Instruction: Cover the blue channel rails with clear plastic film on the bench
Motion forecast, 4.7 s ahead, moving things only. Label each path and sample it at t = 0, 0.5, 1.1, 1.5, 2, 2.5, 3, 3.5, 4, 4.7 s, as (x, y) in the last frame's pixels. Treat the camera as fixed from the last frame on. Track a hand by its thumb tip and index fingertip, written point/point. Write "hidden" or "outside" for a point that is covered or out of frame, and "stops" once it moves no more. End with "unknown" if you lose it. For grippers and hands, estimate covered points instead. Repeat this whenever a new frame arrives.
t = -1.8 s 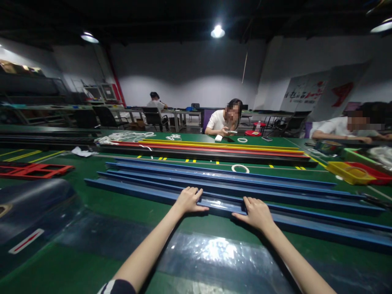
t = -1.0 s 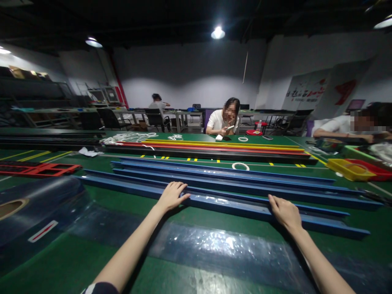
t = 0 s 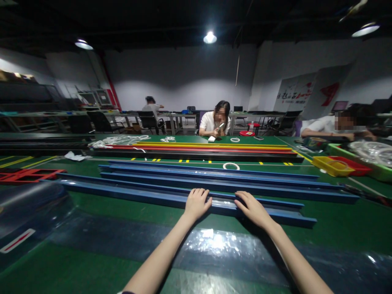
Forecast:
blue channel rail: (167, 196) (172, 206) (181, 239) stops
clear plastic film sheet: (181, 243) (181, 243) (181, 243) (187, 243) (187, 236) (183, 220) (181, 217) (178, 212) (175, 205) (174, 204)
left hand: (211, 198)/(211, 192) (208, 208)/(210, 199) (211, 227)/(207, 227) (210, 242)/(208, 229) (209, 232)/(205, 223) (198, 210)/(200, 207) (193, 203)/(195, 197) (203, 206)/(203, 194) (204, 206)/(204, 196) (197, 202)/(197, 196)
right hand: (237, 201)/(234, 195) (240, 228)/(240, 227) (259, 249)/(257, 237) (260, 245)/(259, 238) (255, 231)/(254, 231) (260, 214)/(254, 214) (255, 208)/(251, 203) (248, 210)/(246, 195) (243, 213)/(242, 200) (256, 212)/(255, 197)

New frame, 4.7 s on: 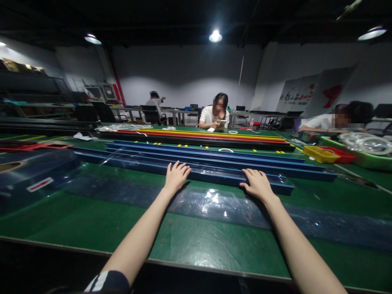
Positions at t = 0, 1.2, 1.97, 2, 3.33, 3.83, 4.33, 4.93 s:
clear plastic film sheet: (170, 172) (168, 171) (168, 171) (168, 171) (164, 172) (163, 174) (162, 170) (162, 171)
left hand: (190, 170)/(191, 168) (190, 171)/(190, 166) (202, 180)/(204, 172) (202, 180)/(204, 172) (227, 184)/(229, 177) (231, 189)/(234, 180) (226, 182)/(226, 179) (227, 185)/(230, 178)
right hand: (242, 182)/(242, 170) (241, 183)/(241, 171) (240, 187)/(241, 173) (240, 187)/(241, 173) (260, 188)/(259, 181) unknown

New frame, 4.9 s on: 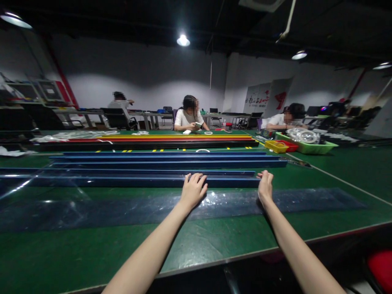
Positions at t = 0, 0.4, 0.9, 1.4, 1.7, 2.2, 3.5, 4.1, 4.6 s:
clear plastic film sheet: (135, 181) (135, 182) (137, 182) (139, 183) (141, 183) (141, 183) (145, 180) (149, 181) (149, 179)
left hand: (206, 184)/(208, 177) (207, 185)/(209, 178) (208, 184)/(209, 178) (210, 186)/(211, 179) (210, 186)/(212, 180) (209, 185)/(209, 181) (226, 187)/(225, 179) (233, 190)/(235, 181) (227, 186)/(227, 180)
right hand: (266, 171)/(261, 173) (266, 171)/(261, 172) (268, 171)/(264, 174) (274, 175)/(267, 176) (276, 176)/(266, 177) (261, 179)/(259, 166) (255, 190)/(249, 180) (259, 188)/(254, 179) (257, 188)/(253, 180)

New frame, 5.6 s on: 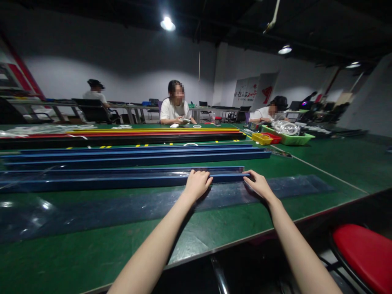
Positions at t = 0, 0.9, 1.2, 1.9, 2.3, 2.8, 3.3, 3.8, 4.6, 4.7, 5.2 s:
left hand: (213, 178)/(209, 177) (213, 177)/(207, 179) (213, 177)/(206, 180) (213, 177)/(206, 180) (213, 178)/(206, 180) (209, 175)/(208, 177) (210, 173)/(215, 170) stops
right hand: (245, 178)/(243, 175) (244, 178)/(242, 173) (244, 178)/(242, 175) (244, 178)/(245, 179) (244, 178)/(245, 178) (244, 175)/(244, 174) (251, 171)/(251, 173) (243, 177)/(240, 171) unknown

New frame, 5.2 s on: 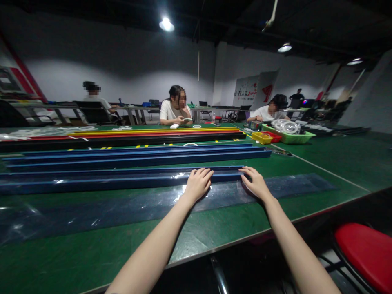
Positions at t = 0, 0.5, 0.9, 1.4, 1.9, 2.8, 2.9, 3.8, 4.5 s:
left hand: (210, 179)/(215, 172) (210, 179)/(213, 174) (209, 179)/(212, 174) (210, 177)/(211, 175) (211, 176)/(209, 178) stops
right hand: (242, 175)/(239, 171) (242, 176)/(238, 172) (245, 174)/(238, 172) (243, 175)/(238, 173) (244, 175)/(241, 174) (244, 175)/(243, 174) (244, 175)/(243, 175) (244, 175)/(244, 176) (244, 174)/(245, 178)

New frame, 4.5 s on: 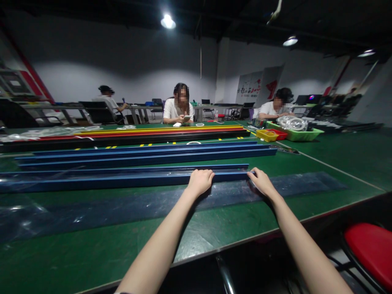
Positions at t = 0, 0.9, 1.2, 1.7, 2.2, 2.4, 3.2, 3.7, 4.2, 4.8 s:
blue channel rail: (131, 179) (131, 179) (131, 179) (131, 179) (131, 179) (131, 179) (112, 179) (116, 179) (124, 179) (128, 180)
clear plastic film sheet: (132, 177) (132, 177) (132, 176) (132, 176) (133, 176) (131, 176) (121, 177) (123, 177) (128, 176) (133, 177)
left hand: (215, 174)/(211, 178) (215, 174)/(211, 178) (216, 175)/(211, 174) (215, 175)/(210, 177) (214, 176)/(208, 176) (213, 176)/(208, 176) (191, 178)/(190, 178) stops
right hand: (248, 172)/(250, 176) (248, 172)/(249, 175) (248, 173)/(250, 173) (249, 173)/(250, 176) (249, 173)/(250, 176) (249, 173)/(250, 176) (249, 174)/(250, 176) (240, 176)/(232, 169) (196, 170)/(198, 175) (199, 167)/(201, 173)

